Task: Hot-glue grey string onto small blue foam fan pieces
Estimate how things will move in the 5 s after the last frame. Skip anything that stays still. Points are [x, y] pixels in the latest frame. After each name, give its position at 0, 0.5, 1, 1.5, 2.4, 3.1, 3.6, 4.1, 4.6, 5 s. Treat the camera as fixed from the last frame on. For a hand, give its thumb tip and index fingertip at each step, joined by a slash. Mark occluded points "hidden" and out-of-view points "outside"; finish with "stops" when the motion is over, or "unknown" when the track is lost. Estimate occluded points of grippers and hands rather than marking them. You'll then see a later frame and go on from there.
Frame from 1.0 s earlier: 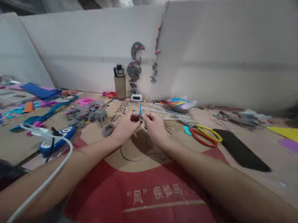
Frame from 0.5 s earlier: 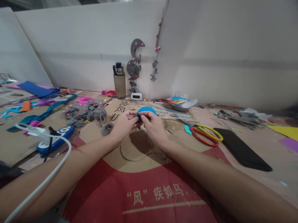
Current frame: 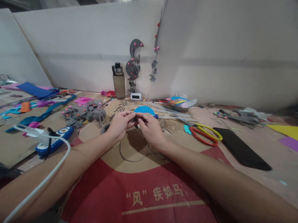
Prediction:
blue foam crescent piece: [144, 110] [142, 109] [134, 104] [133, 107] [132, 108] [128, 110] [128, 110] [128, 107] stops
blue hot glue gun: [156, 116] [156, 116] [156, 116] [150, 117] [148, 101] [142, 109] stops
left hand: [136, 114]/[136, 114] [135, 113]/[134, 112] [127, 107]/[127, 107] [127, 110]/[126, 110] [127, 111]/[126, 111] [127, 112]/[127, 113] [127, 112]/[127, 112] [125, 111]/[125, 111] stops
right hand: [139, 119]/[133, 114] [139, 120]/[133, 115] [146, 111]/[145, 113] [151, 123]/[154, 125] [146, 111]/[149, 104] [142, 117]/[142, 109] stops

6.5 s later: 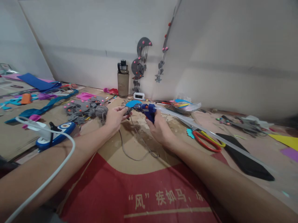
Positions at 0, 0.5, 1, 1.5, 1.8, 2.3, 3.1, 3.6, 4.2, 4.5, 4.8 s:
blue foam crescent piece: [133, 104] [134, 103] [142, 106] [146, 105] [147, 106] stops
blue hot glue gun: [149, 110] [151, 112] [155, 111] stops
left hand: [129, 108]/[128, 108] [128, 106]/[127, 107] [135, 110]/[135, 109] [138, 108]/[137, 108] [138, 107]/[136, 109] [138, 107]/[135, 108] [138, 109]/[136, 109] [139, 111]/[137, 110] stops
right hand: [147, 118]/[148, 111] [149, 118]/[149, 114] [143, 116]/[147, 113] [141, 113]/[142, 114] [143, 113]/[143, 116] [143, 114]/[142, 116] [147, 112]/[146, 113] [147, 113]/[150, 116] [146, 113]/[146, 115] stops

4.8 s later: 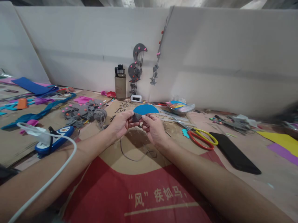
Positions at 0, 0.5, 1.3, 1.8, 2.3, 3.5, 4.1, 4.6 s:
blue foam crescent piece: [145, 110] [146, 109] [149, 109] [138, 114] [133, 109] [107, 92] [102, 93] [101, 91]
grey string bundle: hidden hidden [105, 128] [105, 128] [105, 128] [107, 127] [114, 133] [117, 142]
left hand: [134, 113]/[137, 113] [135, 112]/[138, 113] [138, 116]/[134, 116] [138, 118]/[137, 115] [138, 115]/[135, 117] [112, 98]/[109, 99] [106, 98]/[104, 98] [106, 97]/[104, 97]
right hand: [142, 116]/[145, 119] [144, 114]/[147, 118] [147, 112]/[147, 116] [139, 116]/[137, 117] [141, 116]/[141, 117] [141, 111]/[139, 117] [190, 89]/[178, 86] [165, 163]/[160, 170]

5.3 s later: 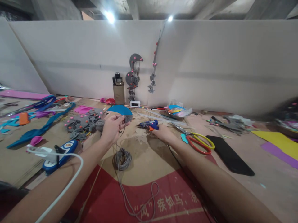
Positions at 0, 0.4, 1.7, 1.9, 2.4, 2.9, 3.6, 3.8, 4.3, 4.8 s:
blue foam crescent piece: [121, 111] [120, 110] [122, 112] [122, 112] [121, 111] [120, 111] [119, 111] [119, 111] [122, 111] [128, 114]
blue hot glue gun: [151, 125] [153, 114] [146, 121] [146, 120] [147, 120] [149, 120] [151, 118] [150, 120] [148, 125] [138, 127]
right hand: [153, 131]/[154, 130] [149, 125]/[150, 118] [144, 130]/[144, 126] [145, 130]/[144, 126] [145, 129]/[145, 123] [146, 128]/[147, 123] [148, 126]/[149, 120] unknown

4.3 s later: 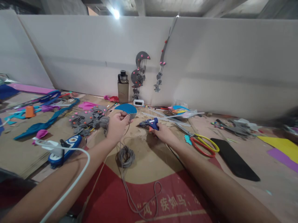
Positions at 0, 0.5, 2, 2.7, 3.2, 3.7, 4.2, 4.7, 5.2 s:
blue foam crescent piece: [127, 109] [133, 112] stops
blue hot glue gun: [151, 124] [143, 125] stops
left hand: [131, 115]/[128, 116] [132, 118]/[132, 116] [135, 116]/[132, 117] [135, 116]/[131, 118] [135, 117]/[132, 118] stops
right hand: [152, 130]/[155, 130] [133, 121]/[138, 116] [142, 116]/[142, 117] [144, 115]/[142, 116] [143, 115]/[142, 118] stops

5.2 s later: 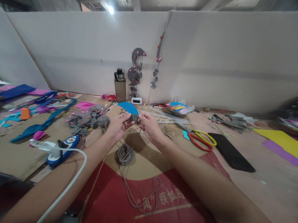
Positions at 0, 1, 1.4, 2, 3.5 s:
blue foam crescent piece: [130, 109] [130, 107] [129, 107] [136, 111] [134, 112]
left hand: [130, 114]/[131, 115] [131, 113]/[130, 113] [130, 112]/[131, 112] [139, 122]/[135, 119] [135, 118]/[135, 120]
right hand: [138, 115]/[140, 117] [139, 112]/[138, 116] [139, 112]/[139, 115] [146, 117]/[146, 121] [145, 119]/[143, 122]

